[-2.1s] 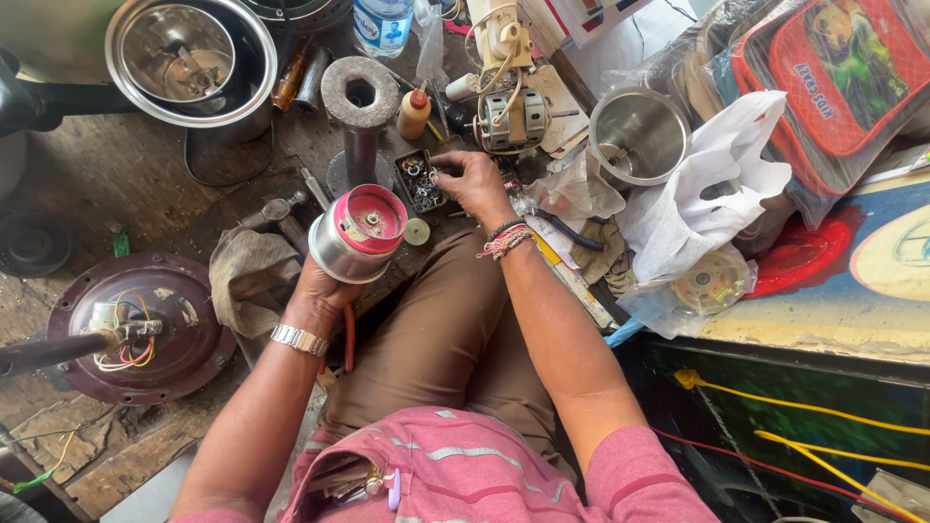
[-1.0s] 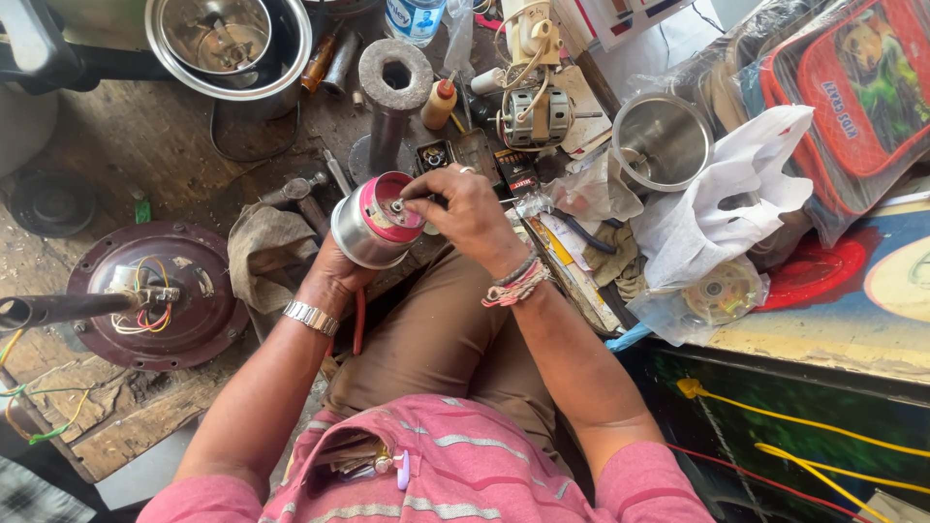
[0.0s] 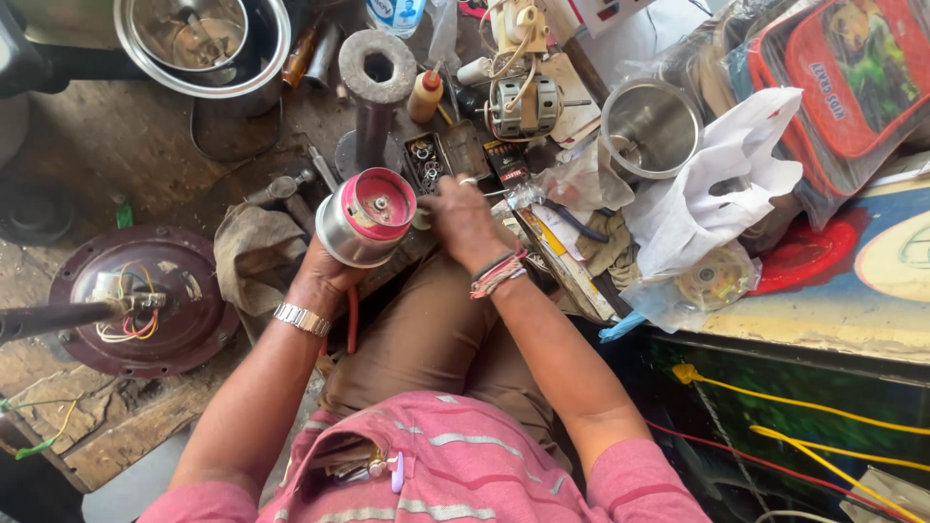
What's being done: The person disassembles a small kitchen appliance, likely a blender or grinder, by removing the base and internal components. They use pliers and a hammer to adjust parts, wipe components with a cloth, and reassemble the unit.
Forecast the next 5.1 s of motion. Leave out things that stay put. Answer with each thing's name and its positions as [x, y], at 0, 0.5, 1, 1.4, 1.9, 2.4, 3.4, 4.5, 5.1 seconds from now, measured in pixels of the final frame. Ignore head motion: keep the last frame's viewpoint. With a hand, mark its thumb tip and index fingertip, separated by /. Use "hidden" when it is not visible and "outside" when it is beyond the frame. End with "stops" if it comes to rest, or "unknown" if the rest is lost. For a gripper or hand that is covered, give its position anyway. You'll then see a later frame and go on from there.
round cream plastic coupler: [421, 218] [448, 181] [391, 205] [384, 198] hidden hidden [405, 204] [390, 216] hidden
left hand: [355, 193]/[375, 186] [358, 190]/[379, 182] [370, 197]/[386, 187] [364, 196]/[383, 186] [365, 194]/[384, 183] [375, 210]/[386, 182] [379, 200]/[392, 184] [370, 199]/[386, 193] [367, 229]/[373, 212]
right hand: [434, 201]/[421, 200] [441, 176]/[446, 171] [408, 212]/[396, 200] [399, 209]/[392, 195] [401, 211]/[392, 191] [409, 203]/[397, 194] [441, 184]/[427, 145] [416, 224]/[389, 217] [425, 252]/[424, 186]

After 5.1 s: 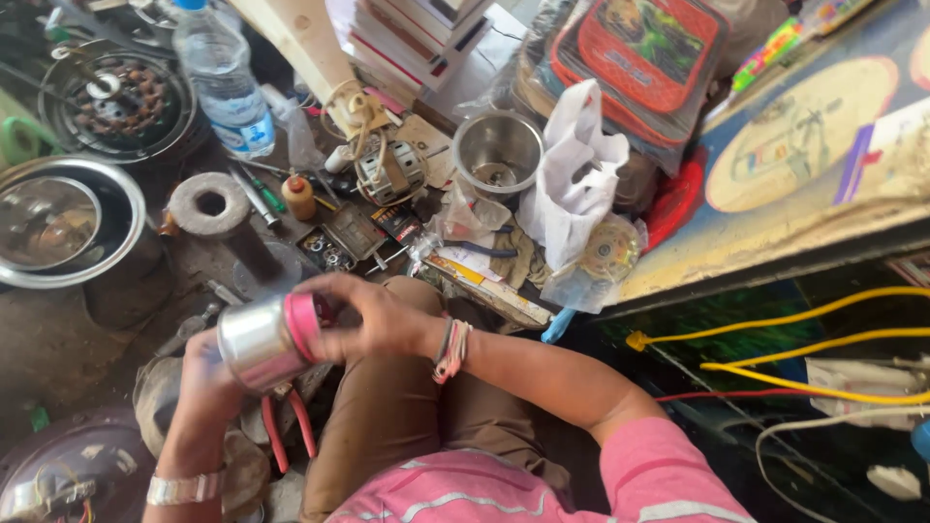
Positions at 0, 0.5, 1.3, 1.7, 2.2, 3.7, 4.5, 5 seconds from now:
small steel grinder jar with pink base: [270, 340] [279, 326] [280, 336] [272, 349] [285, 345] [273, 330] [278, 352] [276, 367]
left hand: [275, 348]/[277, 330] [279, 331]/[280, 316] [290, 344]/[282, 334] [281, 348]/[275, 330] [292, 357]/[288, 331] [287, 350]/[282, 323] [286, 352]/[294, 327] [283, 347]/[302, 332]
right hand: [326, 351]/[306, 292] [340, 295]/[343, 293] [331, 333]/[320, 304] [326, 341]/[310, 310] [345, 367]/[319, 287] [334, 356]/[307, 286] [331, 339]/[313, 310] [325, 355]/[314, 328]

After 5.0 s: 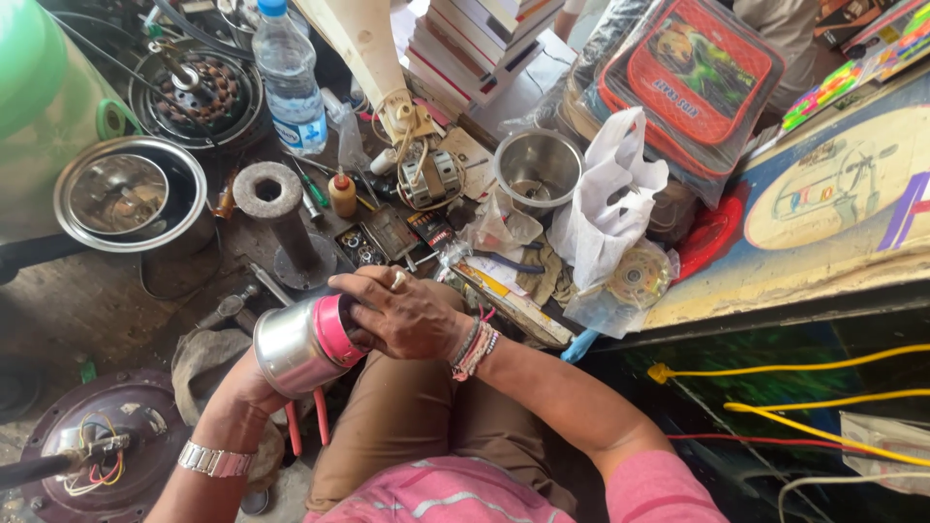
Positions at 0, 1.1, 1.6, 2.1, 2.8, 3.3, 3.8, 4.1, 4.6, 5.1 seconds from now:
small steel grinder jar with pink base: [310, 343] [306, 311] [300, 314] [293, 308] stops
round cream plastic coupler: hidden hidden [314, 296] [362, 281] [333, 321] stops
left hand: [318, 326]/[336, 314] [312, 303]/[319, 286] [289, 297]/[311, 283] [278, 296]/[291, 283] [274, 298]/[286, 278] [272, 295]/[286, 278] [273, 299]/[287, 280] [272, 296]/[288, 279] [276, 301]/[289, 283] [281, 297]/[299, 281]
right hand: [357, 338]/[351, 311] [338, 327]/[350, 279] [322, 316]/[335, 279] [359, 293]/[381, 282] [369, 258]/[363, 248] [361, 249]/[360, 240] [365, 263]/[363, 253] [364, 257]/[366, 240] [365, 246]/[373, 238] [327, 287]/[326, 278]

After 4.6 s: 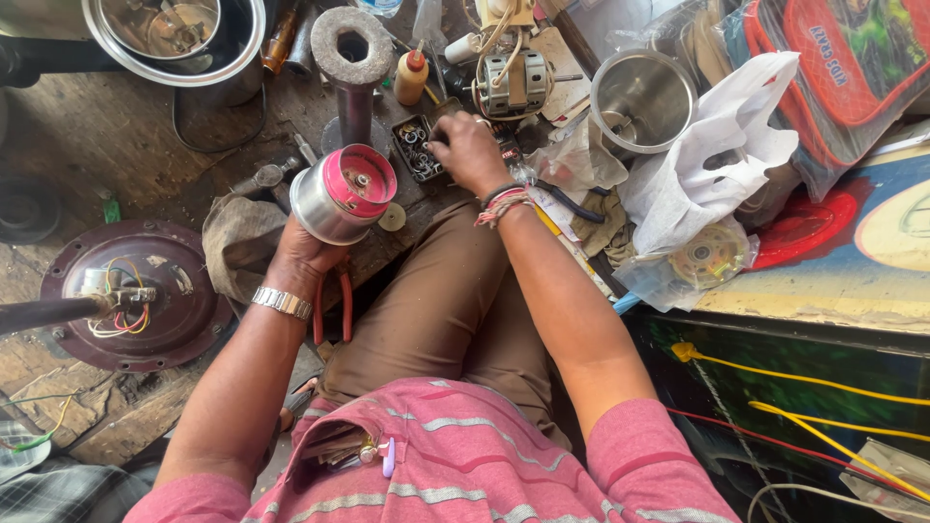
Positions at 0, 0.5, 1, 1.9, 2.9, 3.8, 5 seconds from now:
small steel grinder jar with pink base: [343, 195] [345, 196] [344, 198] [348, 199] [345, 200] [343, 202] [364, 194]
round cream plastic coupler: [392, 218] [392, 218] [392, 218] [392, 218] [392, 218] hidden [396, 157]
left hand: [330, 182]/[344, 165] [337, 179]/[356, 166] [339, 180]/[357, 169] [343, 180]/[359, 168] [340, 182]/[357, 169] [323, 183]/[347, 167] [354, 168]/[379, 157]
right hand: [429, 143]/[439, 136] [388, 179]/[388, 169] [380, 184]/[373, 172] [388, 176]/[380, 161] [377, 187]/[369, 173] [403, 211]/[398, 192] [402, 185]/[402, 150]

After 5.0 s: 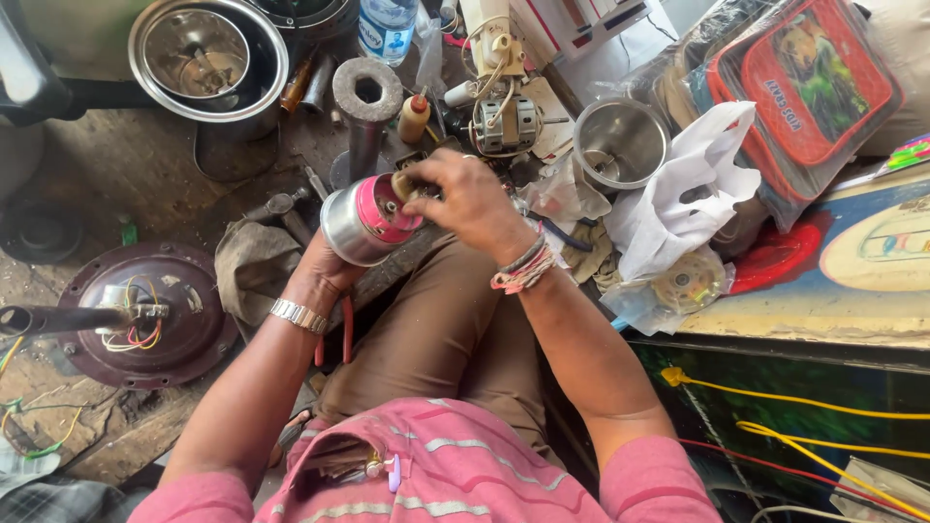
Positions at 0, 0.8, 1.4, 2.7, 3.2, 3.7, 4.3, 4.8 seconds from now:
small steel grinder jar with pink base: [369, 219] [372, 223] [372, 224] [383, 211] [384, 227] [387, 226] [375, 215] [391, 216]
round cream plastic coupler: [404, 185] [408, 212] [403, 209] hidden hidden hidden hidden hidden
left hand: [361, 194]/[385, 185] [373, 205]/[388, 196] [369, 195]/[389, 188] [377, 215]/[379, 205] [377, 217]/[381, 201] [368, 244]/[374, 216] [370, 238]/[358, 203] [375, 227]/[379, 208]
right hand: [408, 211]/[409, 179] [422, 233]/[414, 208] [459, 201]/[433, 159] [427, 214]/[419, 189] [426, 224]/[413, 198] [435, 215]/[409, 245] [458, 205]/[443, 213] [419, 263]/[418, 179]

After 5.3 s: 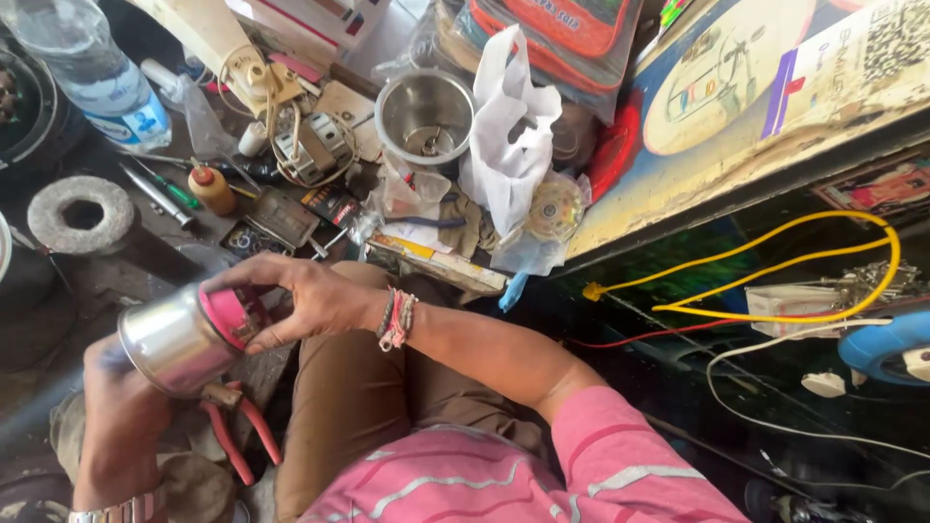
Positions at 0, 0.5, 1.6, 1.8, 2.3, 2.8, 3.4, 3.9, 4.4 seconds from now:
small steel grinder jar with pink base: [189, 336] [197, 346] [304, 279] [248, 328] outside outside stops
left hand: [195, 342]/[194, 313] [205, 353]/[200, 324] [279, 388]/[239, 332] [268, 379]/[245, 379] [30, 431]/outside [109, 387]/[64, 385] [160, 384]/[142, 382] stops
right hand: [256, 354]/[210, 287] [263, 354]/[221, 291] [332, 246]/[286, 263] [285, 288]/[254, 302] [267, 340]/[252, 316] [259, 352]/[242, 343] [259, 367]/[248, 358] stops

